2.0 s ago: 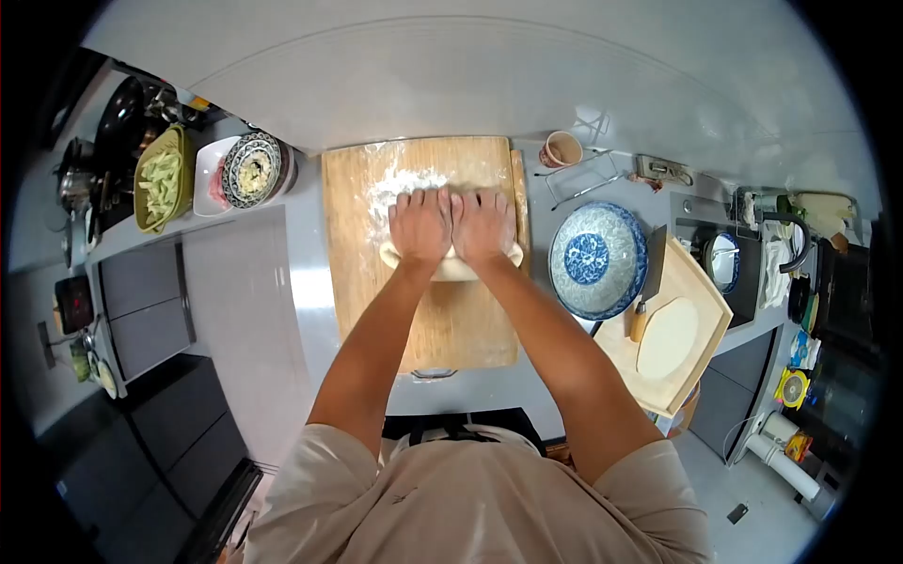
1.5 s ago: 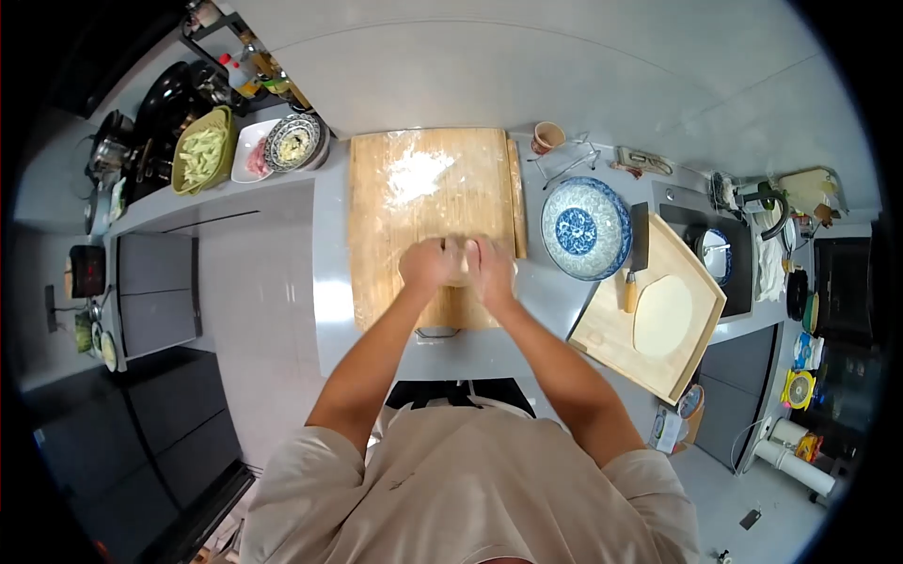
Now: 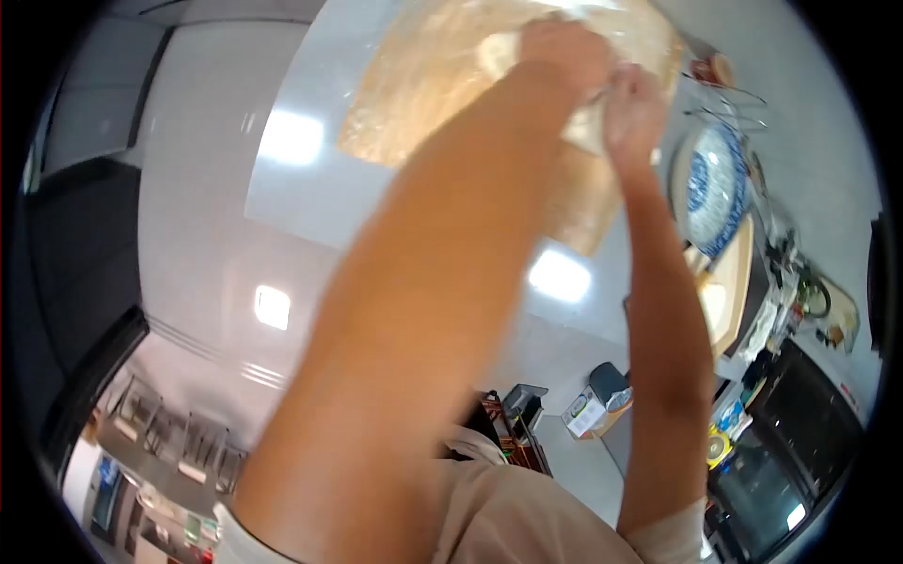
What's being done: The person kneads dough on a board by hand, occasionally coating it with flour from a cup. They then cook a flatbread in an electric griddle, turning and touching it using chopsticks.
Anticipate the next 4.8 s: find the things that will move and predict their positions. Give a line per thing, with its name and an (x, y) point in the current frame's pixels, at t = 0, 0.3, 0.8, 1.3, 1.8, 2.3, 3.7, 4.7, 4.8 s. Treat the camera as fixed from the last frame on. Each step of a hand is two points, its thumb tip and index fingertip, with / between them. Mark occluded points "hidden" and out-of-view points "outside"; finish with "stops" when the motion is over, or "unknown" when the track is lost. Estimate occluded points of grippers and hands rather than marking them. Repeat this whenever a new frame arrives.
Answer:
large lump of dough: (564, 96) (628, 200) (595, 149) (616, 75) (565, 65) (527, 71) (765, 470) hidden hidden
brown paper flour cup: (713, 70) (713, 70) (713, 70) (713, 70) (713, 70) (713, 70) (716, 326) (700, 441) (708, 441)
left hand: (611, 67)/(590, 67) (578, 118)/(540, 134) (548, 87)/(525, 91) (573, 24)/(546, 26) (521, 139)/(470, 85) (496, 38)/(488, 13) (733, 424)/(754, 408) (705, 475)/(714, 466) (713, 472)/(721, 464)
right hand: (620, 68)/(620, 74) (594, 165)/(592, 165) (562, 108)/(570, 118) (584, 20)/(583, 33) (555, 84)/(580, 77) (580, 80)/(587, 67) (741, 439)/(745, 437) (709, 477)/(707, 471) (717, 474)/(715, 468)

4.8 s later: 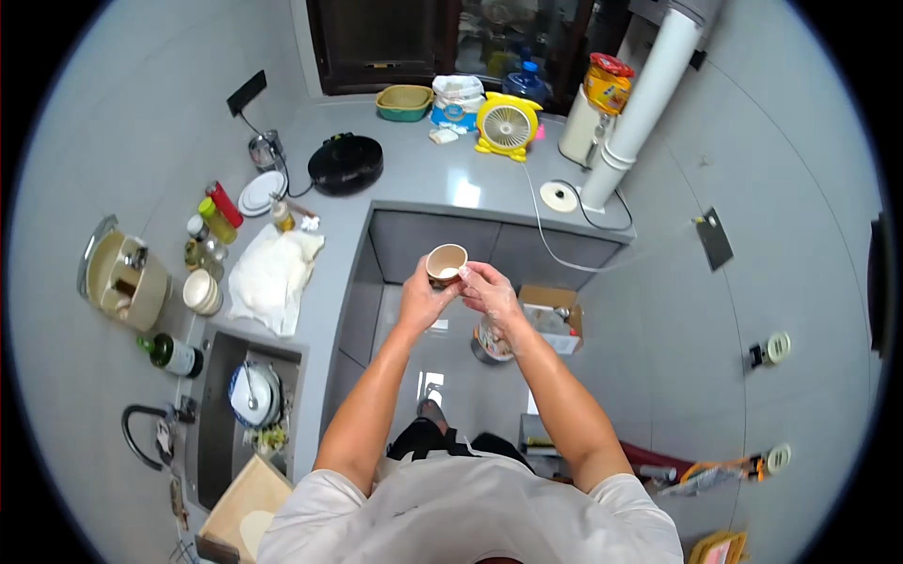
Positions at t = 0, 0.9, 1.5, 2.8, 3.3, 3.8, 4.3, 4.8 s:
brown paper flour cup: (446, 265) (450, 95) (456, 96) (452, 95) (451, 77) (341, 104) (218, 291) (221, 509)
left hand: (465, 282)/(443, 257) (447, 104)/(440, 91) (445, 91)/(433, 89) (444, 97)/(437, 94) (442, 84)/(431, 73) (340, 118)/(320, 109) (239, 319)/(208, 329) (264, 533)/(244, 552)
right hand: (465, 266)/(461, 267) (455, 79)/(456, 87) (456, 88)/(463, 85) (452, 84)/(460, 91) (456, 69)/(455, 77) (349, 90)/(348, 97) (216, 270)/(220, 279) (210, 505)/(219, 505)

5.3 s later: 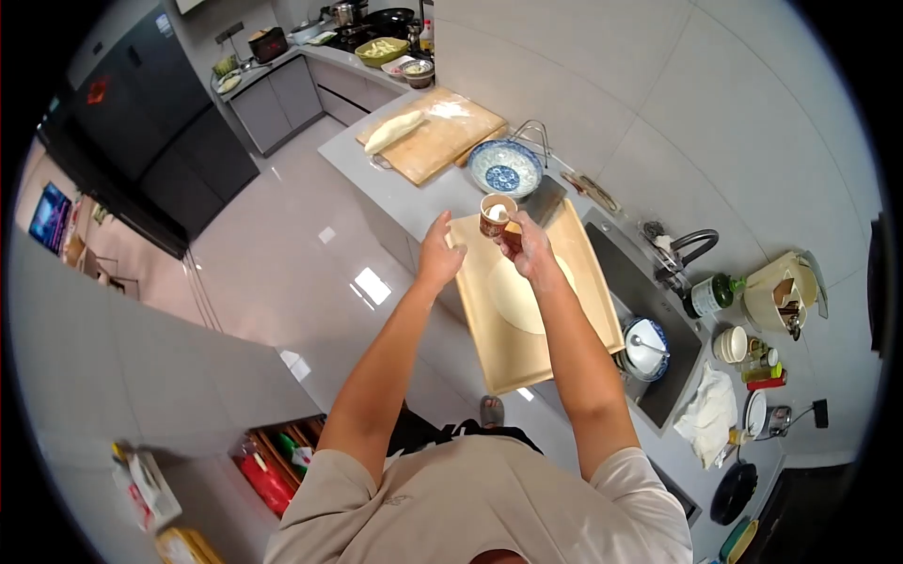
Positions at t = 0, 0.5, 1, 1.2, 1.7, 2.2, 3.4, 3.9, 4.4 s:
brown paper flour cup: (497, 216) (441, 156) (468, 120) (483, 114) (489, 109) stops
left hand: (458, 248)/(444, 212) (402, 176)/(405, 150) (440, 129)/(448, 116) (459, 121)/(468, 111) (443, 109)/(451, 98) (412, 119)/(416, 109) (426, 109)/(426, 112) (414, 109)/(412, 118) (419, 113)/(418, 116)
right hand: (510, 211)/(504, 216) (448, 151)/(447, 159) (472, 117)/(476, 122) (485, 112)/(489, 118) (475, 122)/(480, 124) (437, 121)/(439, 116) (430, 111)/(435, 119) (416, 103)/(416, 111) (421, 114)/(425, 123)

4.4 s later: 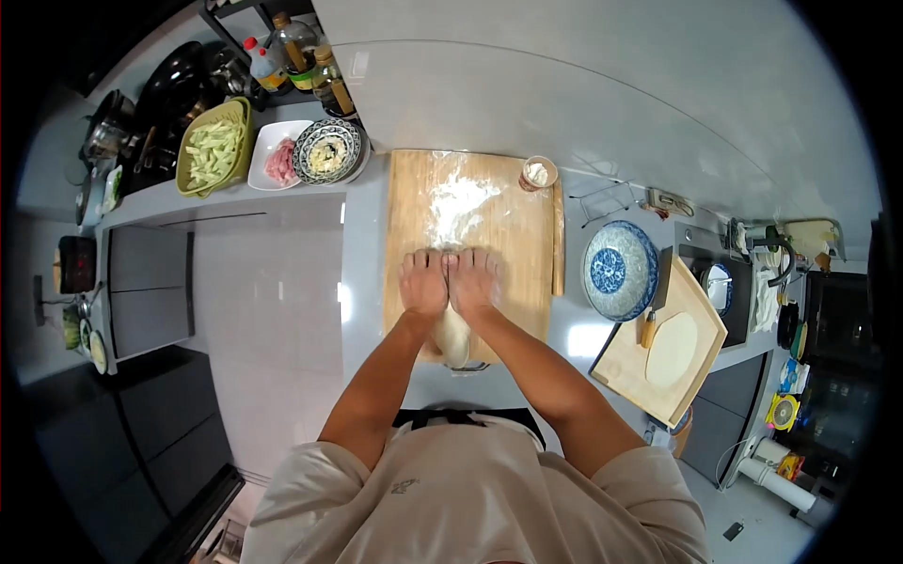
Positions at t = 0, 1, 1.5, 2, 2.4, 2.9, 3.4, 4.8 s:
large lump of dough: (451, 317) (453, 328) (448, 296) (454, 314) (449, 283) (450, 312) (448, 296) (449, 282)
left hand: (446, 260)/(440, 258) (448, 285)/(442, 281) (444, 230)/(435, 232) (445, 297)/(440, 287) (436, 231)/(429, 229) (445, 290)/(440, 281) (447, 269)/(440, 258) (455, 216)/(444, 216)
right hand: (450, 259)/(461, 262) (453, 290)/(462, 286) (454, 234)/(463, 236) (464, 296)/(471, 290) (464, 236)/(476, 232) (461, 292)/(465, 290) (460, 271)/(467, 265) (461, 223)/(469, 221)

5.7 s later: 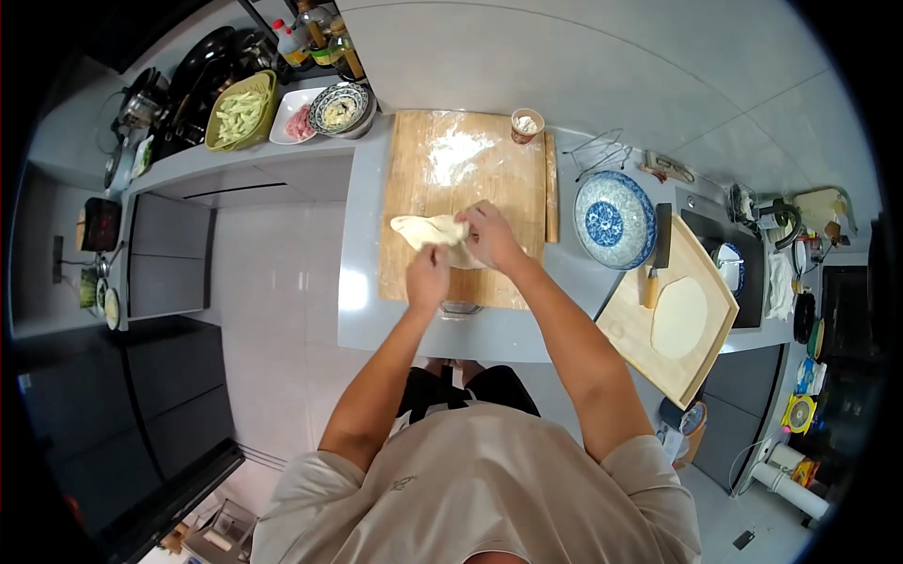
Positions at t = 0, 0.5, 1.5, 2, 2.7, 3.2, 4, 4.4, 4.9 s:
large lump of dough: (442, 235) (454, 246) (447, 254) (454, 251) (453, 223) (450, 245) (451, 207) (452, 234) (453, 225)
left hand: (445, 246)/(446, 255) (451, 231)/(447, 225) (447, 261)/(446, 253) (446, 245)/(447, 237) (450, 179)/(441, 180) (445, 231)/(441, 228) (447, 143)/(439, 147) (450, 206)/(444, 216) (450, 187)/(442, 189)
right hand: (468, 236)/(461, 219) (455, 240)/(464, 235) (461, 195)/(444, 182) (472, 232)/(467, 220) (460, 187)/(469, 186) (451, 236)/(460, 233) (455, 156)/(464, 162) (459, 201)/(465, 208) (457, 195)/(466, 199)

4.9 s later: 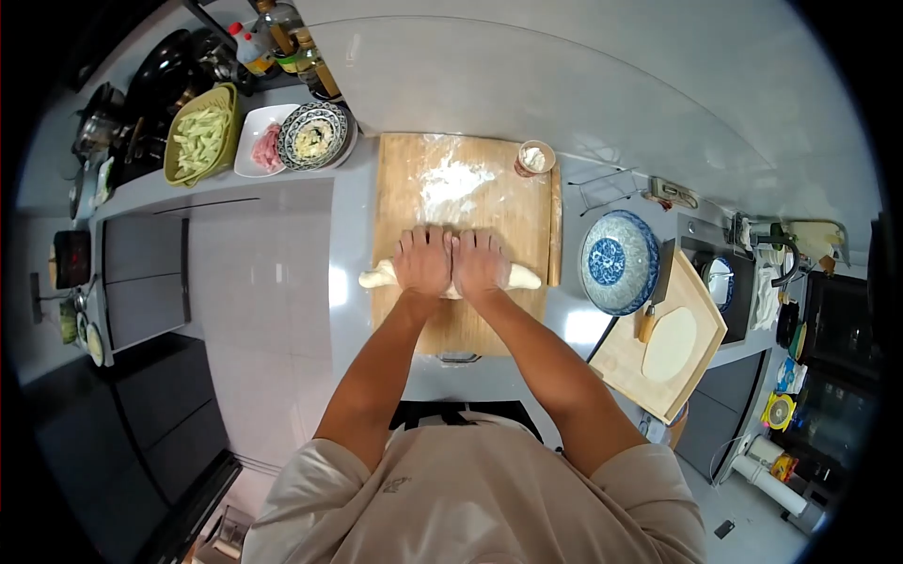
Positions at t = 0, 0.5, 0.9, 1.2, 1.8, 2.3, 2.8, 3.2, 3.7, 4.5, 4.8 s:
large lump of dough: (451, 278) (452, 266) (454, 295) (453, 279) (465, 249) (457, 300) (462, 317) (455, 302) (456, 278) (452, 284) (445, 263)
left hand: (449, 237)/(439, 237) (445, 217)/(441, 228) (452, 281)/(444, 269) (450, 239)/(440, 234) (431, 239)/(416, 238) (439, 307)/(431, 313) (456, 277)/(448, 259) (449, 237)/(443, 232) (448, 203)/(440, 210) (436, 220)/(431, 220) (439, 191)/(430, 194)
right hand: (455, 243)/(465, 245) (461, 221)/(463, 229) (458, 285)/(470, 276) (458, 247)/(469, 245) (504, 227)/(514, 219) (475, 277)/(490, 254) (474, 299)/(476, 288) (461, 240)/(469, 239) (455, 200)/(465, 203) (452, 222)/(459, 222) (449, 202)/(455, 207)

